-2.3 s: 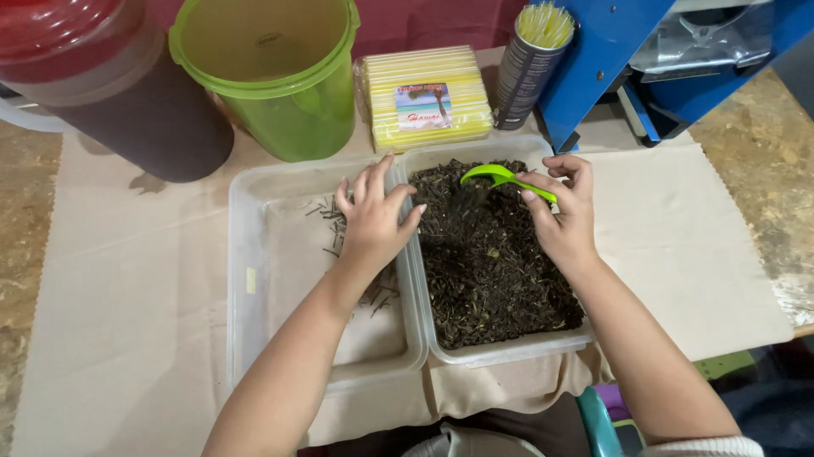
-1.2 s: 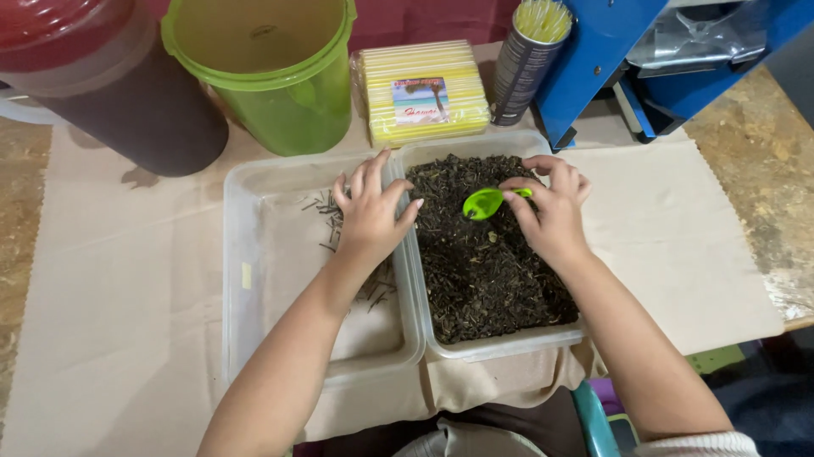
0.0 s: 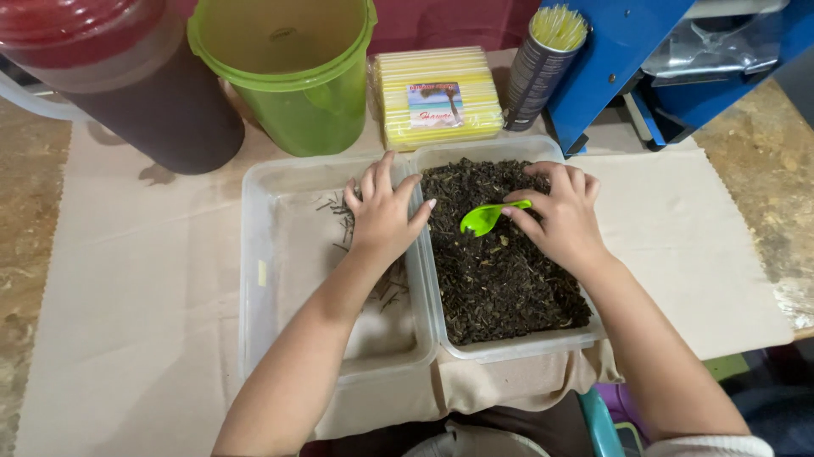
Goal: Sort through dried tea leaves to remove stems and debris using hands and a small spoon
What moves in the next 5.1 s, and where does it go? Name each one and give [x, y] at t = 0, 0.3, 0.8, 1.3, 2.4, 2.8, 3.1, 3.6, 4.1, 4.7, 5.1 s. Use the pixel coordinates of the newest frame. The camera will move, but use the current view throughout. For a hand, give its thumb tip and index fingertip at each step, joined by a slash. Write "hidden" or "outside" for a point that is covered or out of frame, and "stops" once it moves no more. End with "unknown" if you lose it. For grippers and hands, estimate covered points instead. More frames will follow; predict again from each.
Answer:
small green plastic spoon: [492, 215] [484, 181] [485, 185] [475, 190] [492, 166] [483, 172] [484, 183] [490, 188] [490, 190] [484, 195] [492, 186]
left hand: [428, 203]/[416, 182] [429, 204]/[421, 184] [438, 208]/[425, 196] [434, 210]/[432, 203] [435, 210]/[429, 197] [436, 210]/[431, 199] [436, 209]/[431, 198] [438, 210]/[436, 198] [440, 211]/[442, 201] [445, 216]/[447, 215] [444, 211]/[441, 212]
right hand: [507, 209]/[513, 201] [495, 178]/[498, 170] [499, 178]/[502, 174] [482, 193]/[486, 188] [504, 173]/[510, 168] [499, 182]/[499, 172] [497, 188]/[497, 181] [505, 183]/[509, 181] [514, 173]/[514, 178] [508, 175]/[502, 177] [519, 167]/[513, 170]

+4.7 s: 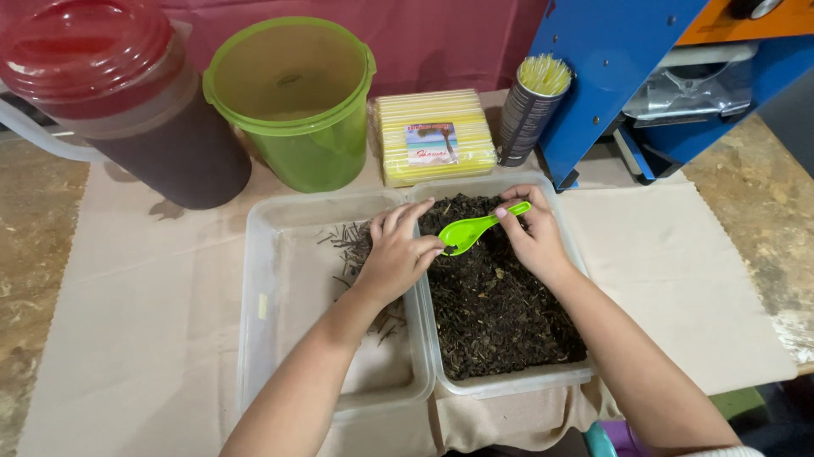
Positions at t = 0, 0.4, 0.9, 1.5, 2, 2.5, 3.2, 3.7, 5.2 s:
small green plastic spoon: [478, 228] [485, 219] [497, 194] [473, 219] [495, 196] [491, 198] [493, 204] [484, 219] [483, 227]
left hand: [440, 249]/[442, 248] [439, 245]/[435, 245] [400, 222]/[396, 227] [443, 246]/[430, 222] [440, 245]/[421, 217] [438, 246]/[422, 215] [439, 246]/[425, 217] [438, 249]/[440, 228] [447, 250]/[445, 247]
right hand: [501, 209]/[495, 211] [511, 201]/[506, 205] [518, 198]/[518, 193] [482, 231]/[481, 219] [507, 209]/[508, 196] [503, 210]/[502, 196] [509, 208]/[510, 205] [509, 203]/[504, 207] [505, 202]/[497, 211]

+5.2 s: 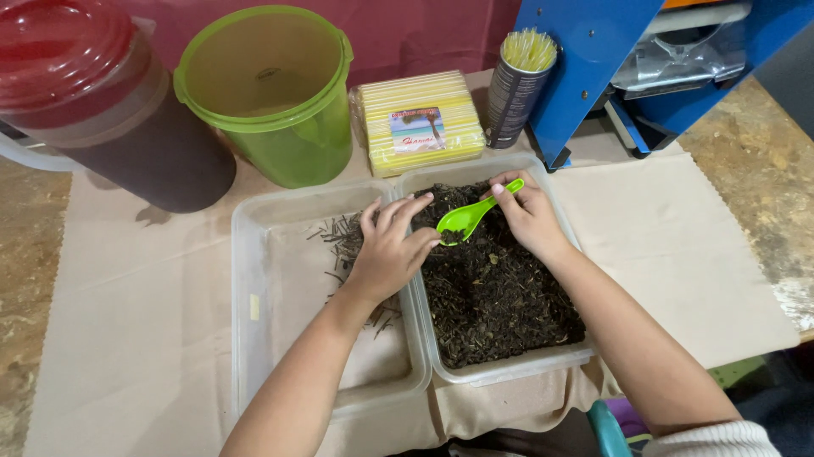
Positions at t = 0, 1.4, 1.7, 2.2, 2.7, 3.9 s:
small green plastic spoon: [474, 213] [470, 190] [481, 202] [476, 203] [484, 204] [467, 198]
left hand: [437, 240]/[435, 237] [415, 224]/[399, 209] [414, 224]/[399, 209] [414, 228]/[402, 213] [416, 229]/[408, 213] [409, 235]/[414, 224]
right hand: [496, 186]/[488, 196] [482, 203]/[489, 197] [492, 204]/[500, 203] [487, 208]/[492, 206] [498, 199]/[499, 203] [483, 203]/[493, 201]

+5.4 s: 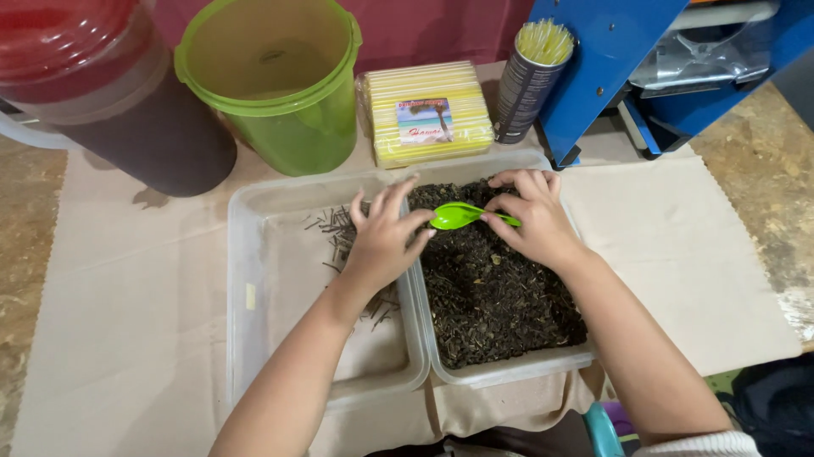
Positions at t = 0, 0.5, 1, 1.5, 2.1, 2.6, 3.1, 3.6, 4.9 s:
small green plastic spoon: [468, 215] [467, 221] [464, 223] [468, 224] [471, 224] [475, 224] [475, 225] [471, 210] [493, 200]
left hand: [430, 229]/[431, 219] [428, 236]/[435, 224] [420, 239]/[436, 240] [418, 239]/[434, 237] [419, 240]/[433, 237] [428, 242]/[439, 236] [439, 249]/[438, 243] [439, 235]/[435, 234] [423, 223]/[405, 202]
right hand: [486, 216]/[494, 213] [486, 219]/[493, 216] [480, 224]/[491, 225] [485, 220]/[496, 209] [490, 212]/[499, 217] [493, 208]/[499, 215] [494, 207]/[499, 214] [492, 207]/[495, 201] [500, 199]/[509, 191]

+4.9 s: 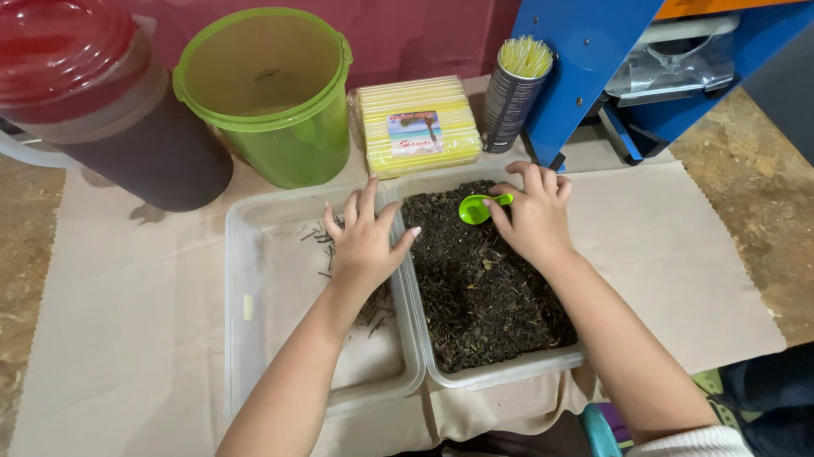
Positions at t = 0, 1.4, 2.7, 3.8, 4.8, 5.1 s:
small green plastic spoon: [482, 206] [517, 186] [497, 257] [527, 228] [494, 216] [499, 210]
left hand: [415, 229]/[397, 210] [416, 234]/[403, 209] [416, 235]/[405, 211] [416, 236]/[405, 210] [417, 235]/[406, 210] [421, 234]/[425, 213]
right hand: [489, 204]/[497, 197] [528, 191]/[531, 188] [513, 263]/[506, 254] [535, 241]/[537, 233] [512, 211]/[521, 219] [523, 203]/[526, 213]

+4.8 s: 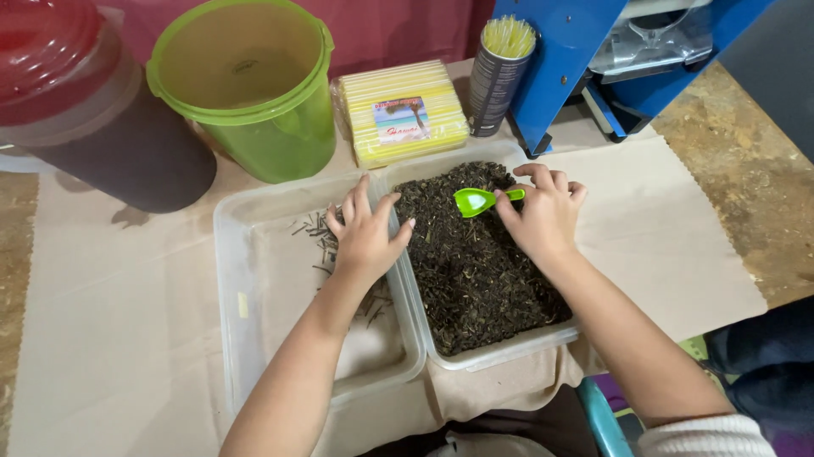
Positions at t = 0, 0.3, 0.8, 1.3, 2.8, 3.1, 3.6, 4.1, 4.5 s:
small green plastic spoon: [483, 199] [489, 193] [457, 205] [456, 208] [468, 197] [469, 195] [487, 180] [507, 194] [526, 206]
left hand: [409, 223]/[396, 199] [413, 222]/[415, 200] [413, 225]/[425, 219] [424, 238]/[425, 228] [416, 229]/[417, 228] [419, 229]/[416, 229] [430, 239]/[428, 238] [432, 233]/[432, 229] [335, 279]/[325, 259]
right hand: [501, 194]/[511, 201] [512, 185]/[515, 195] [471, 180]/[472, 188] [472, 183]/[473, 190] [486, 177]/[487, 184] [487, 173]/[488, 178] [509, 159]/[509, 162] [517, 189]/[510, 177] [546, 207]/[547, 201]

